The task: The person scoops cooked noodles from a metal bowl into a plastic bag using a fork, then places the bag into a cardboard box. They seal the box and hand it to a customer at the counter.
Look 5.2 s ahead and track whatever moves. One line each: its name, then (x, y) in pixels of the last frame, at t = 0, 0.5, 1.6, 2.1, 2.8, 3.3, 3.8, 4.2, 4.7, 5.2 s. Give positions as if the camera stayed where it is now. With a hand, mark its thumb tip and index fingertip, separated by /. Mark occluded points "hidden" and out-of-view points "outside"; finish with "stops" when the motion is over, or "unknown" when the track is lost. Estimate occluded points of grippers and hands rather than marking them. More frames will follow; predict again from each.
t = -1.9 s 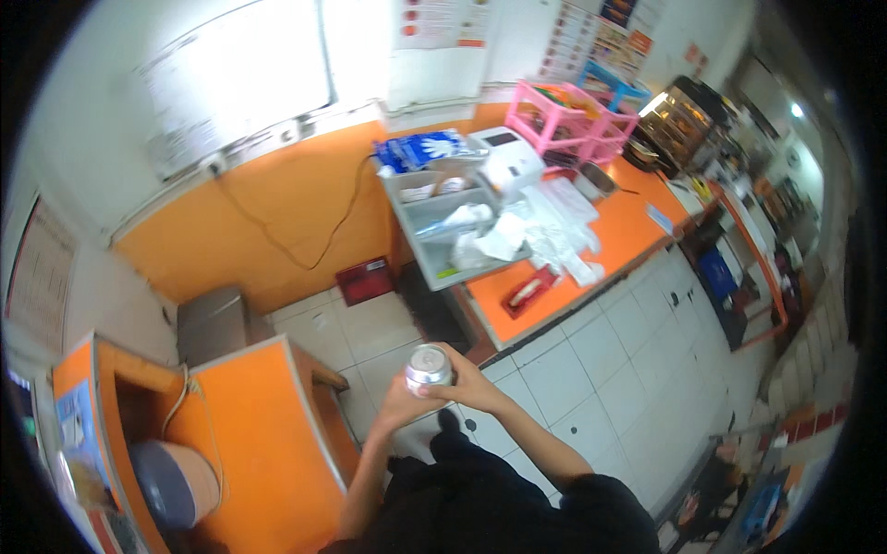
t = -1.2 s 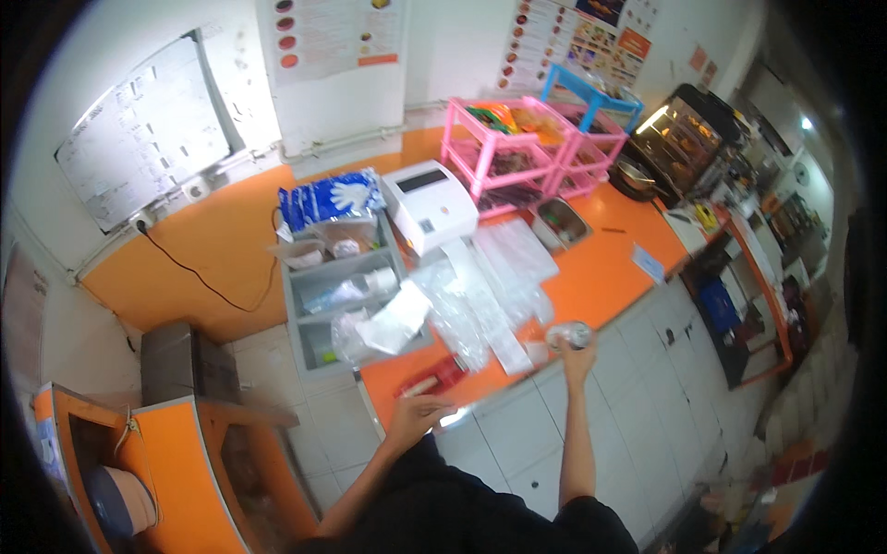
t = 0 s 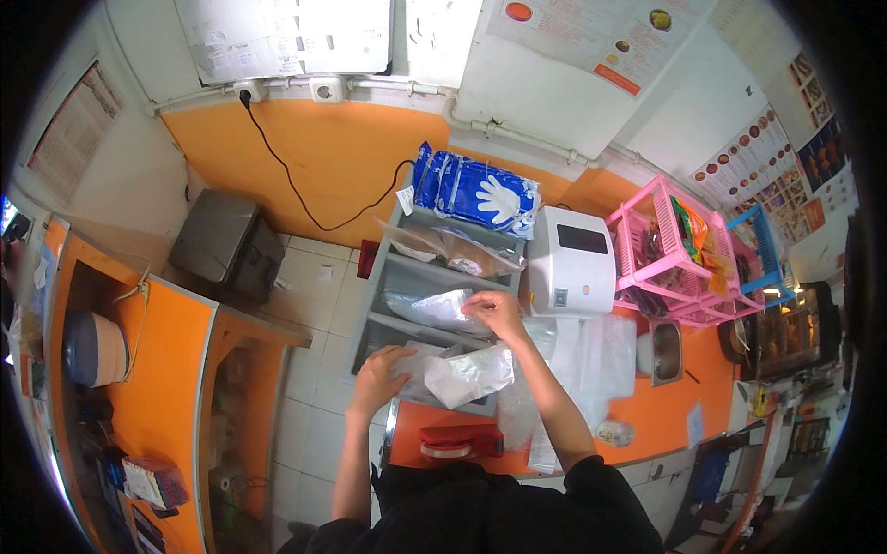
clear plastic bag: (450, 307) (448, 349) (462, 375) (534, 398) (546, 392) (523, 416) (570, 446) (589, 449) (592, 432) (567, 414)
left hand: (411, 377)/(413, 353) (420, 375)/(433, 361) (374, 340)/(379, 324) (398, 354)/(409, 327) (532, 424)/(529, 409) (508, 418)/(508, 397) (562, 463)/(537, 459) (599, 432)/(593, 434) (591, 409)/(593, 397) (587, 426)/(585, 422)
right hand: (465, 308)/(465, 304) (447, 397)/(438, 386) (479, 394)/(493, 366) (555, 392)/(555, 397) (575, 386)/(571, 390) (535, 425)/(540, 412) (605, 442)/(606, 428) (604, 421)/(610, 411) (635, 400)/(619, 388) (556, 439)/(567, 416)

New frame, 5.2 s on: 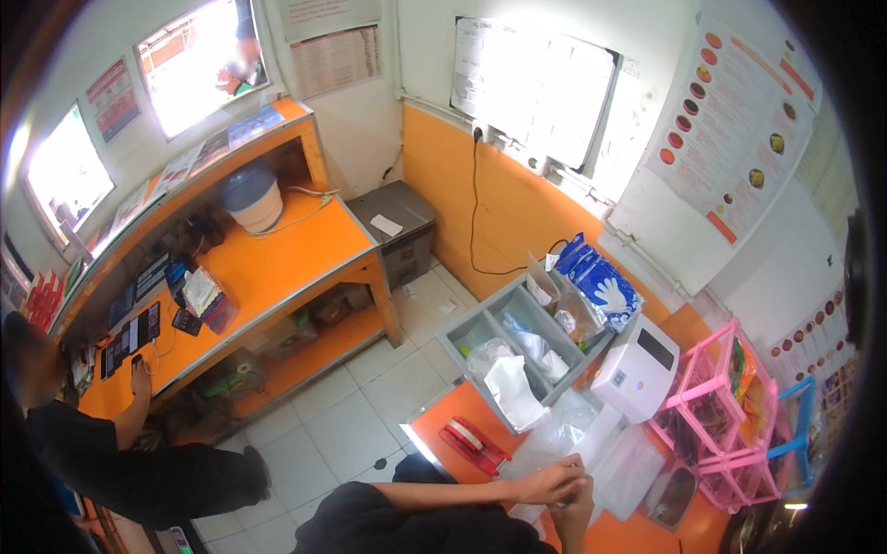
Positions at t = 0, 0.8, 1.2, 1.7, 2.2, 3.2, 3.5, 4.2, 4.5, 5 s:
silver drink can: (601, 482) (587, 459) (571, 458) (573, 470) (567, 490) (588, 515) (593, 498) stops
clear plastic bag: (571, 471) (589, 461) (601, 443) (600, 452) (579, 488) (588, 508) (585, 495) (584, 496) (577, 499) (576, 503)
small red tie: hidden hidden hidden hidden hidden hidden hidden (656, 507) (590, 494) (587, 489)
left hand: (581, 487)/(581, 486) (572, 491)/(602, 460) (592, 452)/(602, 438) (595, 458)/(597, 456) (547, 510)/(575, 489) (573, 509)/(579, 504) (583, 489)/(586, 489) (586, 487)/(587, 480) (589, 488)/(585, 484) (584, 492)/(586, 494)
right hand: (547, 491)/(569, 475) (572, 478)/(599, 447) (632, 458)/(638, 442) (644, 437)/(653, 416) (612, 462)/(608, 468) (651, 503)/(651, 500) (648, 503)/(647, 503) (662, 506)/(663, 502) (601, 493)/(600, 490) (586, 483)/(584, 480)

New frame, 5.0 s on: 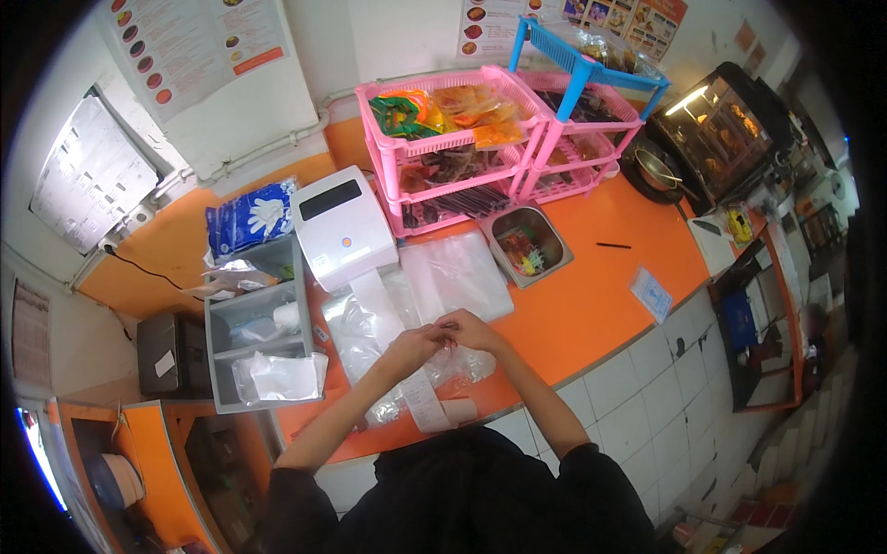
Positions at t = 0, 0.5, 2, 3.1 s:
clear plastic bag: (452, 359) (443, 365) (429, 366) hidden
flat blue and white plastic packet: (651, 294) (651, 294) (651, 294) (344, 299)
left hand: (439, 350)/(445, 347) (434, 362)/(441, 346) (442, 353)/(439, 353) (557, 355)/(546, 333)
right hand: (438, 336)/(434, 336) (445, 336)/(440, 336) (447, 380)/(445, 371) (381, 282)/(383, 253)

